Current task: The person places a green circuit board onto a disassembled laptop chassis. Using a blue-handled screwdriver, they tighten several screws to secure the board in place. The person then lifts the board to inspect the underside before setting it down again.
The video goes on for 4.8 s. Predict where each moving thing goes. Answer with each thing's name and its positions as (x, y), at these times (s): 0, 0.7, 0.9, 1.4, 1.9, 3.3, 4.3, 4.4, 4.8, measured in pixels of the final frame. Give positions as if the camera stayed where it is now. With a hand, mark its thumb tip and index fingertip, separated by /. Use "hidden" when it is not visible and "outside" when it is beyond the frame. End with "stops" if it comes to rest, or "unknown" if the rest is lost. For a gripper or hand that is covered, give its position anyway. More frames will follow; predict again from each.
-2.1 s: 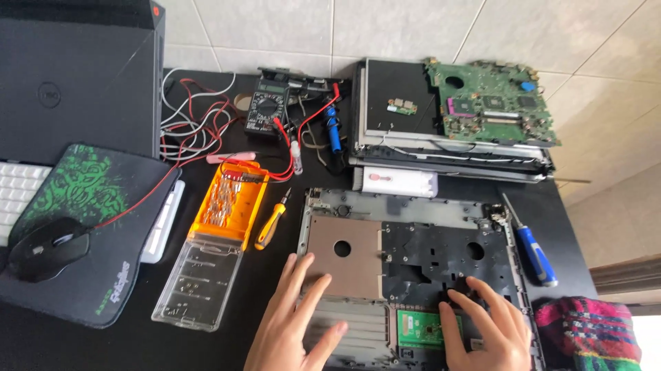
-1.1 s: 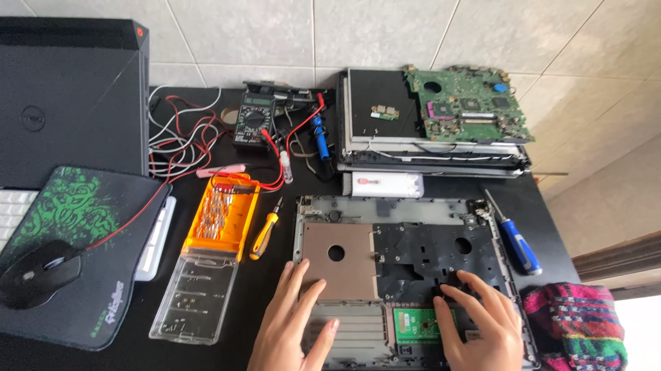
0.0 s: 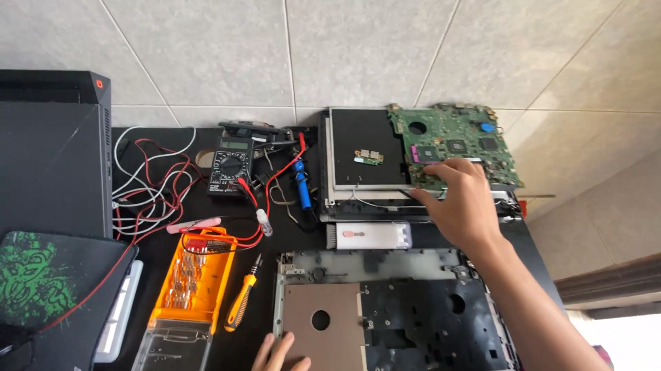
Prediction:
green laptop motherboard: (456, 144) (460, 139) (464, 133) (468, 119) (467, 115) (411, 326) (392, 300) (394, 293) (397, 279)
left hand: (313, 370)/(306, 362) outside/(313, 362) outside/(313, 362) outside/(309, 363) (314, 370)/(307, 363) outside/(351, 349) (337, 316)/(327, 295) (341, 309)/(331, 289) (345, 291)/(335, 302)
right hand: (414, 193)/(427, 169) (430, 171)/(423, 158) (440, 154)/(435, 144) (439, 140)/(450, 131) (483, 119)/(446, 117) (466, 359)/outside (454, 348)/(460, 341) (455, 342)/(460, 340) (454, 327)/(464, 321)

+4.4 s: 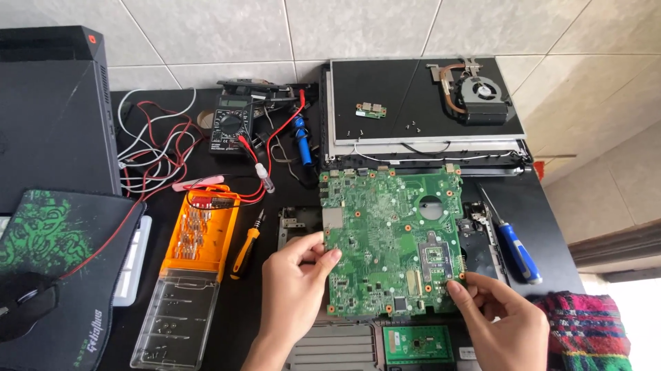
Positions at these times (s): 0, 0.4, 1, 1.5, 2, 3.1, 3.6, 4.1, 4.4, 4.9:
green laptop motherboard: (393, 241) (396, 228) (398, 225) stops
blue-handled screwdriver: (512, 241) (512, 241) (512, 241) (512, 241) (512, 241) (512, 243) (522, 240) (522, 237) (307, 318) (221, 321)
left hand: (339, 254)/(330, 237) (343, 238)/(333, 248) (341, 237)/(332, 218) (290, 289)/(295, 274) (291, 318)/(285, 298) (269, 316)/(276, 306) (267, 314)/(275, 305) (245, 323)/(253, 317) (230, 368)/(239, 366) outside/(236, 366)
right hand: (452, 286)/(459, 285) (453, 272)/(464, 268) (456, 270)/(466, 263) (483, 369)/(462, 343) (451, 339)/(445, 328) (513, 267)/(522, 249) (536, 266)/(539, 247) (526, 322)/(510, 309) (336, 317)/(324, 319) (239, 325)/(240, 311)

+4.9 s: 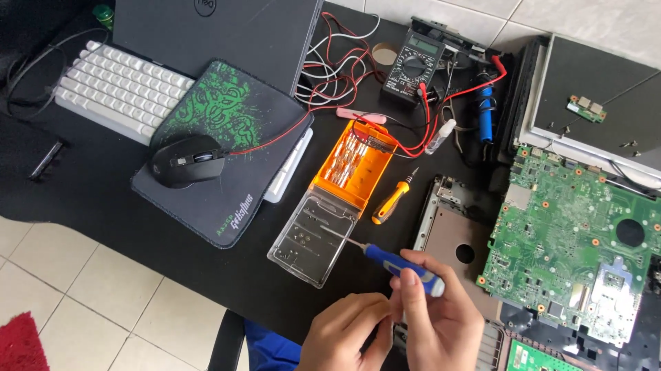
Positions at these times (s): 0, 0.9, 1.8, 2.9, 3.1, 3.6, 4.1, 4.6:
blue-handled screwdriver: (387, 260) (440, 279) (523, 338) (555, 359) (551, 357) (567, 365) outside (657, 368)
tiny screw: hidden (355, 242) (428, 293) (455, 314) (457, 311) (463, 326) (488, 341) (528, 343)
left hand: (390, 312)/(395, 309) (384, 307)/(391, 307) (442, 305)/(443, 290) (466, 316)/(475, 313) (466, 319)/(474, 314) (453, 330)/(476, 325) (485, 344)/(495, 344) (508, 345)/(521, 334)
right hand: (408, 272)/(402, 258) (474, 290)/(456, 282) (576, 354)/(546, 339) outside/(582, 358) outside/(577, 357) outside/(587, 364) outside/(628, 363) outside

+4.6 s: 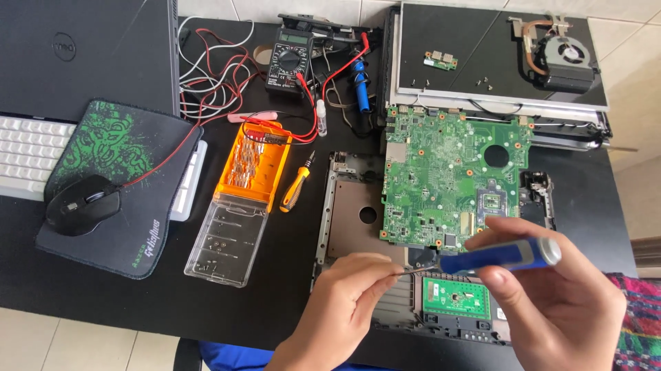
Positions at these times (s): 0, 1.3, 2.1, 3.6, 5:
blue-handled screwdriver: (477, 260) (419, 219) (412, 224) (415, 251) (435, 256)
left hand: (391, 282)/(401, 269) (399, 235)/(408, 234) (396, 237)/(405, 233) (397, 247)/(406, 246) (393, 211)/(376, 221)
right hand: (486, 268)/(491, 222) (415, 233)/(416, 206) (406, 243)/(408, 213) (421, 276)/(415, 217) (436, 276)/(454, 255)

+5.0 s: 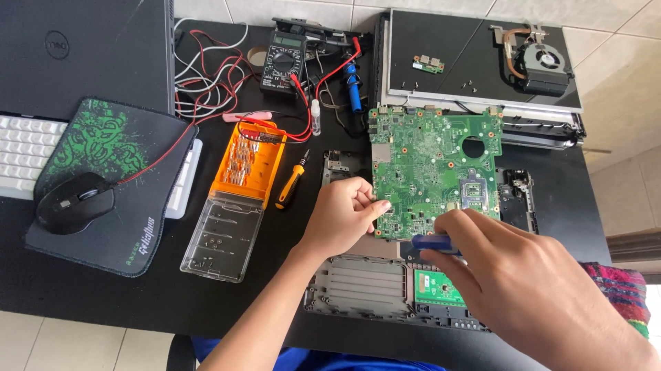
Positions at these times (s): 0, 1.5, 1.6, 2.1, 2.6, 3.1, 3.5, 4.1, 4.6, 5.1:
blue-handled screwdriver: (430, 243) (433, 256) (431, 260) (432, 257) (442, 259) (445, 253) (440, 254) (435, 261) (424, 268) (433, 263)
right hand: (430, 262)/(447, 242) (424, 282)/(437, 251) (427, 276)/(434, 258) (417, 277)/(433, 246) (416, 253)/(453, 285) (422, 243)/(424, 205) (419, 252)/(442, 188) (418, 261)/(421, 203) (412, 277)/(418, 208) (409, 265)/(435, 207)

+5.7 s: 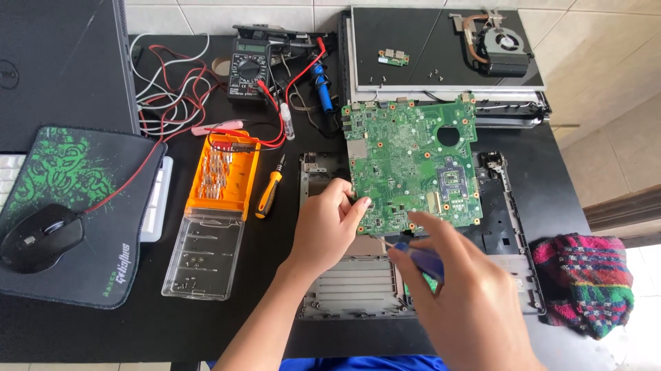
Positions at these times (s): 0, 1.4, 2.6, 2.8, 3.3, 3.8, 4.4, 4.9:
blue-handled screwdriver: (417, 257) (420, 277) (416, 273) stops
left hand: (365, 200)/(352, 207) (364, 197)/(359, 176) (365, 199)/(359, 178) (367, 200)/(359, 177) (368, 204)/(358, 172) (367, 203)/(356, 172) (361, 201)/(358, 176) (359, 203)/(357, 177)
right hand: (396, 260)/(409, 218) (410, 282)/(413, 264) (412, 277)/(411, 259) stops

